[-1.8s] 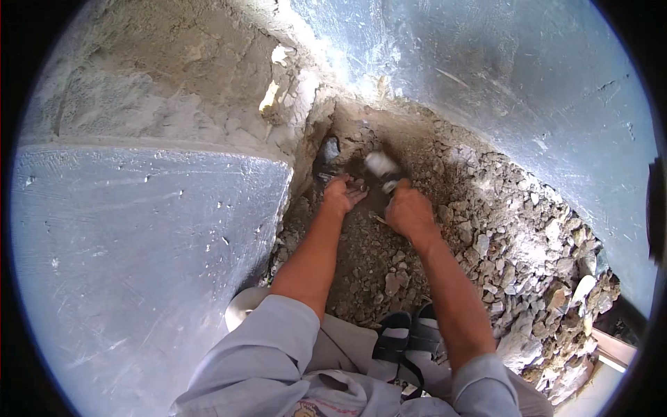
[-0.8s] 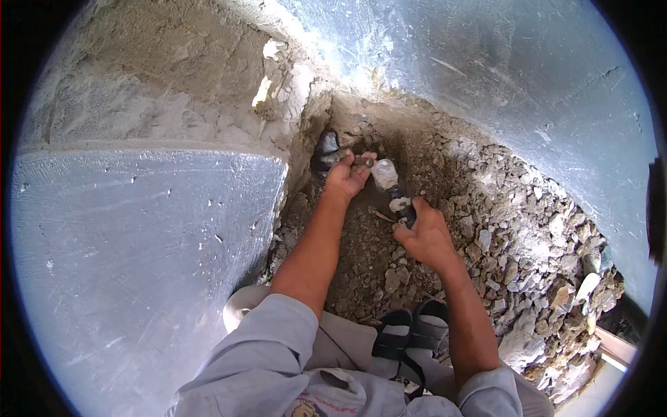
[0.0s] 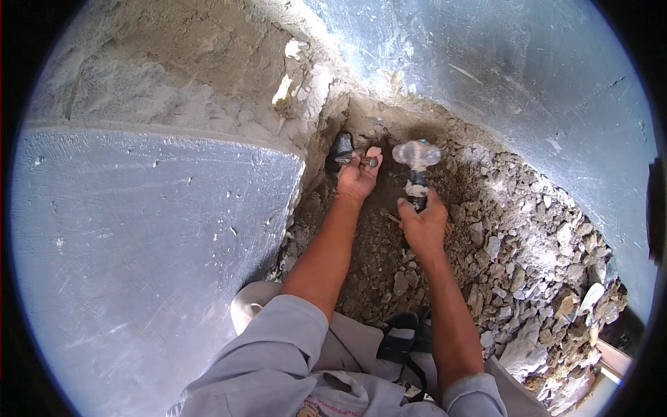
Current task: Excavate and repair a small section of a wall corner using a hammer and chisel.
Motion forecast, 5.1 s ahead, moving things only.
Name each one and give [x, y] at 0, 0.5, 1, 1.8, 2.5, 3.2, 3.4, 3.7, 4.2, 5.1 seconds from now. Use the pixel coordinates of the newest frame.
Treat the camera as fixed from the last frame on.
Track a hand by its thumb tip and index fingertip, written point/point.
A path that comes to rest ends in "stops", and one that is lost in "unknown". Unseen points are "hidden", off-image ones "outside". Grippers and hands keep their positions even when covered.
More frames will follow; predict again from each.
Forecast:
hammer with black wrapped handle: [417, 186] [398, 170] [414, 174] [395, 183] [395, 232] [400, 232] [398, 232] [397, 232] [398, 230] [452, 202]
steel chisel: [355, 160] [351, 156] [351, 157] [351, 157] [358, 153] [361, 174] [358, 170] [353, 165] [353, 182] [354, 158]
left hand: [353, 153]/[363, 150] [346, 148]/[359, 146] [347, 149]/[363, 147] [349, 148]/[361, 145] [357, 147]/[362, 143] [361, 166]/[366, 165] [359, 166]/[365, 164] [349, 158]/[350, 156] [353, 174]/[357, 179] [345, 152]/[358, 145]
right hand: [401, 202]/[410, 198] [387, 187]/[396, 181] [398, 194]/[405, 188] [386, 189]/[391, 191] [398, 251]/[410, 239] [402, 252]/[415, 237] [400, 251]/[413, 238] [398, 251]/[411, 238] [399, 249]/[412, 234] [419, 213]/[430, 204]

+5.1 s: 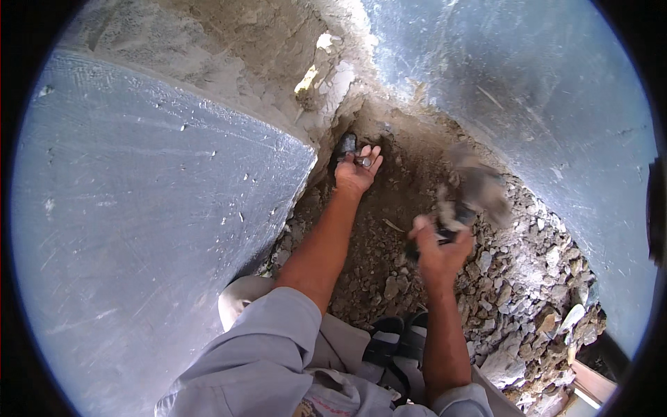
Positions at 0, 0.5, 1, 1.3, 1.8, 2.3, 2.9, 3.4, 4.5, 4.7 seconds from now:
hammer with black wrapped handle: [454, 214] [443, 194] [445, 186] [376, 195] [396, 191] [464, 213] [403, 186] [418, 178] [389, 197] [388, 198]
steel chisel: [355, 160] [351, 158] [356, 161] [349, 157] [359, 160] [368, 161] [352, 166] [357, 166] [349, 169] [346, 172]
left hand: [348, 153]/[361, 147] [344, 152]/[358, 144] [355, 155]/[358, 155] [351, 151]/[353, 152] [364, 155]/[366, 156] [367, 155]/[372, 157] [358, 161]/[360, 162] [360, 161]/[362, 163] [358, 165]/[359, 165] [355, 166]/[355, 167]
right hand: [422, 221]/[433, 213] [417, 197]/[429, 188] [421, 201]/[430, 189] [365, 206]/[374, 201] [384, 205]/[389, 201] [443, 193]/[446, 191] [396, 192]/[396, 196] [406, 192]/[414, 189] [395, 196]/[402, 190] [382, 208]/[387, 205]

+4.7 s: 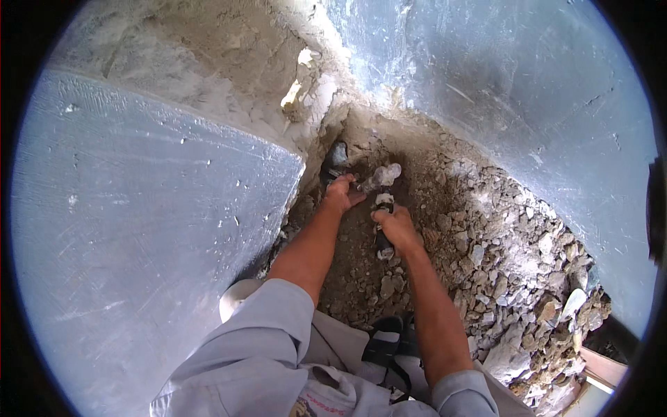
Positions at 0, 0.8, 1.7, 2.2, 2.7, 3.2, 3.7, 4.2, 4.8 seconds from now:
hammer with black wrapped handle: [385, 203] [395, 204] [464, 196] [479, 190] [490, 208] [461, 195] [444, 220] [481, 306] [487, 300]
steel chisel: [345, 181] [359, 187] [341, 193] [348, 199] [358, 204] [345, 199] [344, 193] [365, 150] [249, 284]
left hand: [353, 175]/[354, 177] [359, 194]/[373, 182] [335, 200]/[351, 188] [348, 202]/[360, 195] [354, 202]/[367, 196] [336, 202]/[356, 190] [346, 198]/[353, 193] [373, 134]/[369, 135] [243, 273]/[244, 271]
right hand: [379, 213]/[384, 211] [391, 208]/[400, 203] [424, 199]/[434, 190] [442, 189]/[451, 188] [449, 202]/[461, 197] [425, 194]/[446, 184] [448, 251]/[456, 242] [487, 316]/[487, 316] [502, 300]/[500, 293]

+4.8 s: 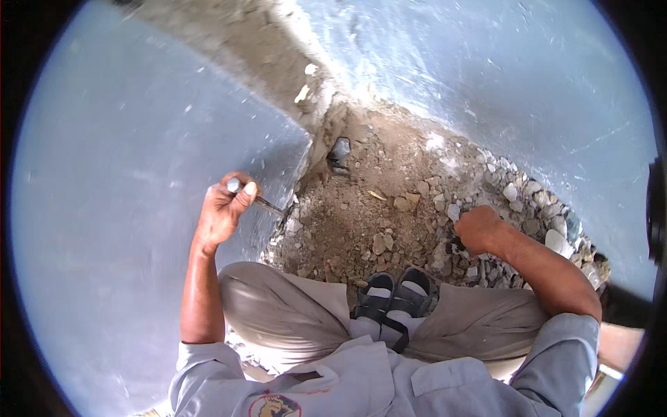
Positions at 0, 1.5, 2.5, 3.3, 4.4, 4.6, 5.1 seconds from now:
hammer with black wrapped handle: [459, 242] [475, 253] stops
steel chisel: [258, 199] [278, 254] [397, 270] [374, 162] [341, 165] [348, 166] [326, 152]
left hand: [255, 186]/[256, 193] [260, 225]/[278, 226] [388, 283]/[394, 263] [353, 184]/[343, 185] [317, 185]/[318, 171] [331, 188]/[315, 174] [317, 173]/[302, 174]
right hand: [475, 244]/[473, 239] [432, 276]/[440, 223] [419, 278]/[423, 260] [491, 359]/[504, 352] [453, 355]/[462, 350] [460, 357]/[471, 353] [448, 331]/[467, 310]

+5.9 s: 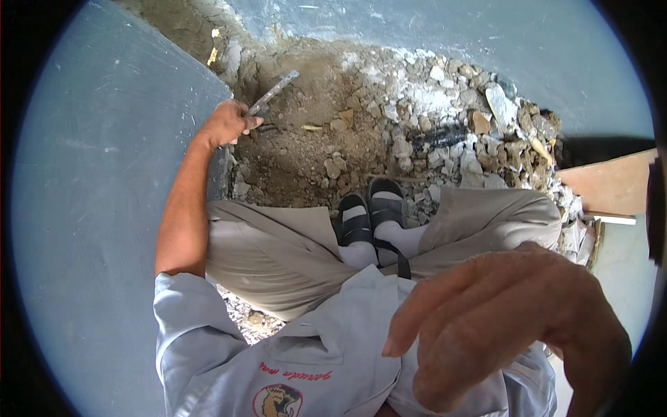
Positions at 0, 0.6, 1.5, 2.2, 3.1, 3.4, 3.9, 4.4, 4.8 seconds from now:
hammer with black wrapped handle: [428, 141] [428, 141] [428, 141] [408, 130] [273, 110] [280, 115] [316, 108] [332, 107] [329, 116]
steel chisel: [269, 96] [276, 94] [291, 131] [270, 181] [265, 172] [267, 168] [271, 133] [277, 123] [274, 130]
left hand: [263, 120]/[247, 129] [270, 118]/[253, 126] [286, 142]/[278, 150] [251, 194]/[252, 182] [244, 193]/[243, 185] [248, 188]/[246, 182] [258, 156]/[259, 164] [281, 121]/[288, 120] [272, 129]/[280, 124]

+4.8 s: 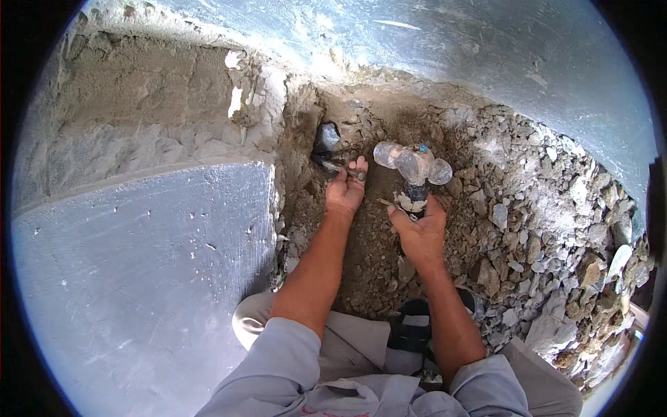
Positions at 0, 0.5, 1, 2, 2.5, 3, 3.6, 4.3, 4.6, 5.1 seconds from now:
hammer with black wrapped handle: [413, 200] [369, 207] [361, 206] [366, 194] [395, 195] [392, 188] [361, 179] [410, 199] [413, 198] [416, 200]
steel chisel: [342, 170] [335, 167] [331, 171] [337, 160] [345, 157] [337, 157] [333, 159] [346, 156] [341, 155] [347, 166]
left hand: [339, 169]/[349, 162] [336, 163]/[343, 160] [336, 171]/[343, 169] [333, 159]/[340, 152] [337, 150]/[350, 145] [327, 155]/[341, 145] [326, 154]/[341, 144] [355, 149]/[359, 146] [341, 152]/[346, 148] [353, 165]/[352, 163]
right hand: [393, 208]/[400, 196] [354, 217]/[363, 215] [354, 217]/[360, 217] [356, 206]/[364, 202] [376, 202]/[379, 202] [368, 191]/[380, 184] [361, 190]/[368, 185] [399, 214]/[408, 206] [402, 213]/[411, 207] [407, 216]/[417, 209]

